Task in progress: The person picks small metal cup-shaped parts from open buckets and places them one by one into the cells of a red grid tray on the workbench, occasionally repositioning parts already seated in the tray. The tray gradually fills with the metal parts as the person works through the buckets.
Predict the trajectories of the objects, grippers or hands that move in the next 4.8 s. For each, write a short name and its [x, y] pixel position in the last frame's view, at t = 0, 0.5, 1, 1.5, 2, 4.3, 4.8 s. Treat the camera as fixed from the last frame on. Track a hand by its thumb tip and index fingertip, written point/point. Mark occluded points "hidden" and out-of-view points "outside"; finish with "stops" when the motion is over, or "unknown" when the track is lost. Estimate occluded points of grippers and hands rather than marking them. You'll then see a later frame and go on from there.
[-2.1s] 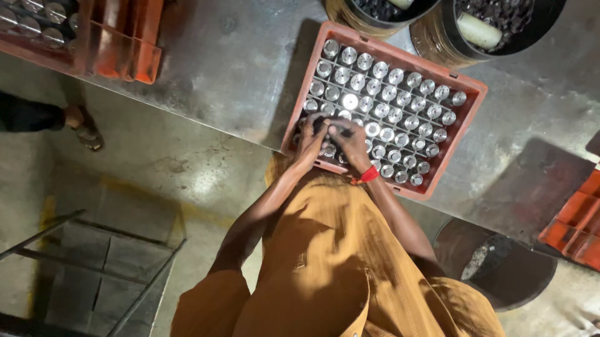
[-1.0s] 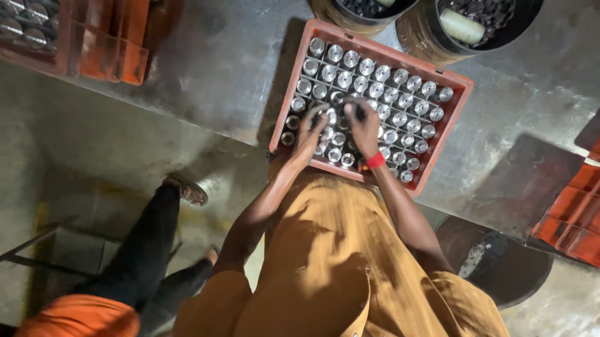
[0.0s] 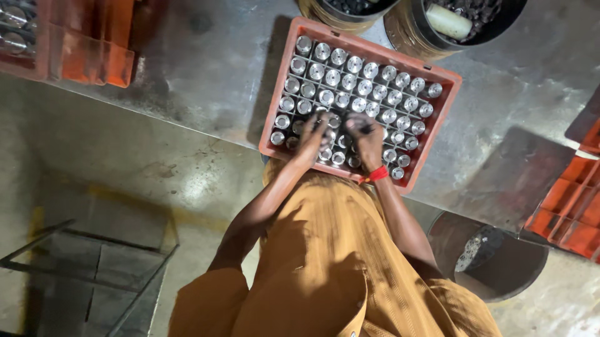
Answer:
left hand: [326, 117]/[331, 114] [318, 115]/[322, 124] [347, 137]/[349, 135] [328, 120]/[332, 120] [346, 121]/[352, 118] unknown
right hand: [348, 123]/[352, 116] [360, 102]/[363, 98] [345, 145]/[349, 139] [368, 104]/[372, 101] [385, 122]/[390, 118] [459, 223]/[472, 205] [451, 206]/[460, 192]

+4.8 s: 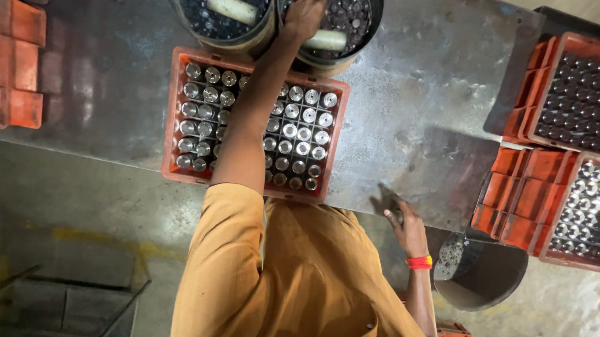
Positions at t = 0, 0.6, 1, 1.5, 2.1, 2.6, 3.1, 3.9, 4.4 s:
right hand: [387, 212]/[395, 196] [362, 181]/[366, 167] [316, 158]/[319, 148] [337, 130]/[346, 128] [256, 123]/[258, 116] [232, 89]/[239, 84] [240, 85]/[244, 80] [255, 109]/[261, 101] [251, 89]/[258, 86]

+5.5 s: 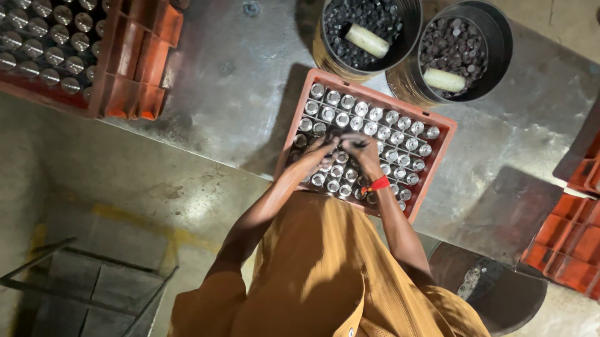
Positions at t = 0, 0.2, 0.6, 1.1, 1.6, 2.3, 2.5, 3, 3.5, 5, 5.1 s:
handful of small dark parts: hidden hidden hidden hidden hidden hidden hidden hidden [394, 119] [350, 151] [340, 148]
left hand: [337, 140]/[340, 140] [327, 133]/[332, 132] [334, 134]/[339, 122] [325, 129]/[331, 129] [339, 140]/[333, 134] [327, 142]/[328, 142] [326, 142]/[327, 142] [322, 140]/[324, 139] [349, 137]/[358, 134] [357, 146]/[360, 138] [352, 141]/[359, 140]
right hand: [342, 141]/[342, 133] [361, 124]/[364, 121] [351, 123]/[352, 116] [359, 104]/[365, 101] [344, 149]/[343, 144] [442, 67]/[445, 65] [429, 39]/[440, 25] [446, 33]/[448, 28] [414, 101]/[399, 104] [357, 153]/[359, 146] [370, 146]/[374, 140]

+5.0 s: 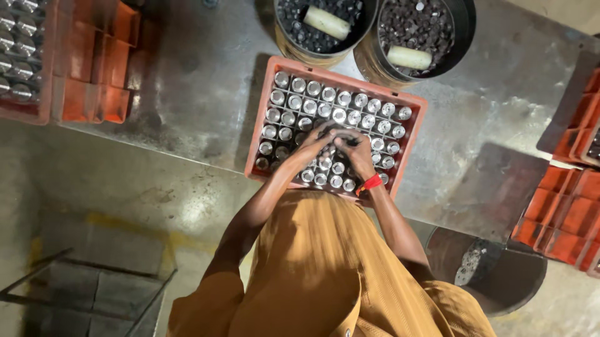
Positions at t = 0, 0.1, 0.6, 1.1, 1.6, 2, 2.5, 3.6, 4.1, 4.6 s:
handful of small dark parts: [327, 139] [318, 137] [320, 134] [319, 140] [327, 148] [325, 147] [330, 148] [330, 162] [337, 170] [333, 155]
left hand: [334, 134]/[337, 125] [328, 128]/[336, 127] [325, 124]/[332, 117] [316, 124]/[326, 127] [334, 133]/[338, 122] [323, 133]/[332, 138] [337, 135]/[342, 128] [335, 149]/[341, 142] [349, 165]/[353, 161] [337, 143]/[343, 142]
right hand: [335, 141]/[336, 133] [346, 133]/[351, 126] [357, 111]/[361, 109] [362, 106]/[366, 104] [350, 126]/[347, 118] [371, 129]/[373, 125] [360, 128]/[360, 122] [397, 152]/[402, 143] [347, 170]/[351, 168] [378, 127]/[382, 126]

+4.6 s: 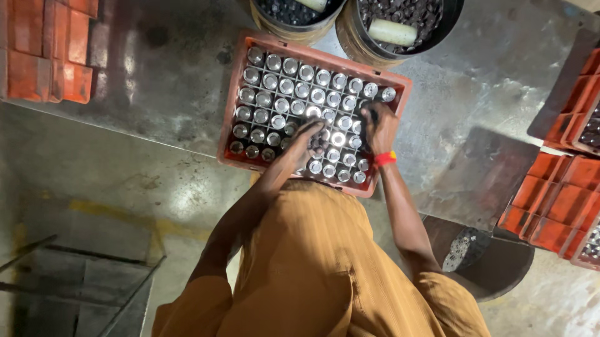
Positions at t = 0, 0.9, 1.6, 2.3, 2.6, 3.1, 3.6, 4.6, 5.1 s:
cream plastic cylinder tool: [393, 33] [393, 33] [393, 33] [393, 33] [393, 33] [393, 33] [393, 33] [428, 50] [389, 149]
handful of small dark parts: [317, 139] [309, 136] [317, 135] [333, 146] [317, 140] [313, 137] [371, 106] hidden hidden
left hand: [321, 127]/[327, 126] [313, 116]/[323, 118] [311, 122]/[322, 125] [337, 140]/[342, 126] [322, 128]/[333, 129] [314, 120]/[324, 123] [332, 121]/[331, 112] [247, 85]/[214, 70] [239, 80]/[212, 67]
right hand: [364, 110]/[369, 108] [370, 85]/[376, 85] [381, 123]/[385, 120] [347, 141]/[346, 131] [388, 102]/[393, 100] [410, 91]/[411, 93] [390, 94]/[379, 88] [422, 43]/[468, 17] [403, 150]/[410, 130]

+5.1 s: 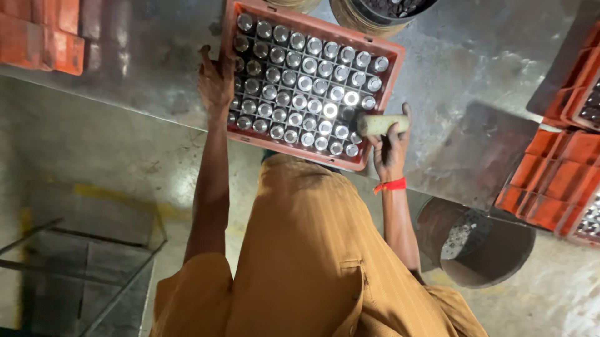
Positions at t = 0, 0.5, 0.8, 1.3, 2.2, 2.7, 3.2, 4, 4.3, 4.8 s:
cream plastic cylinder tool: [384, 124] [373, 152] [391, 127] [387, 86] outside stops
left hand: [233, 53]/[206, 40] [217, 67]/[204, 56] [226, 89]/[206, 85] [229, 80]/[204, 81] [226, 81]/[202, 82] [224, 80]/[203, 82] stops
right hand: [398, 125]/[406, 106] [375, 147]/[399, 140] [398, 118]/[421, 113] unknown

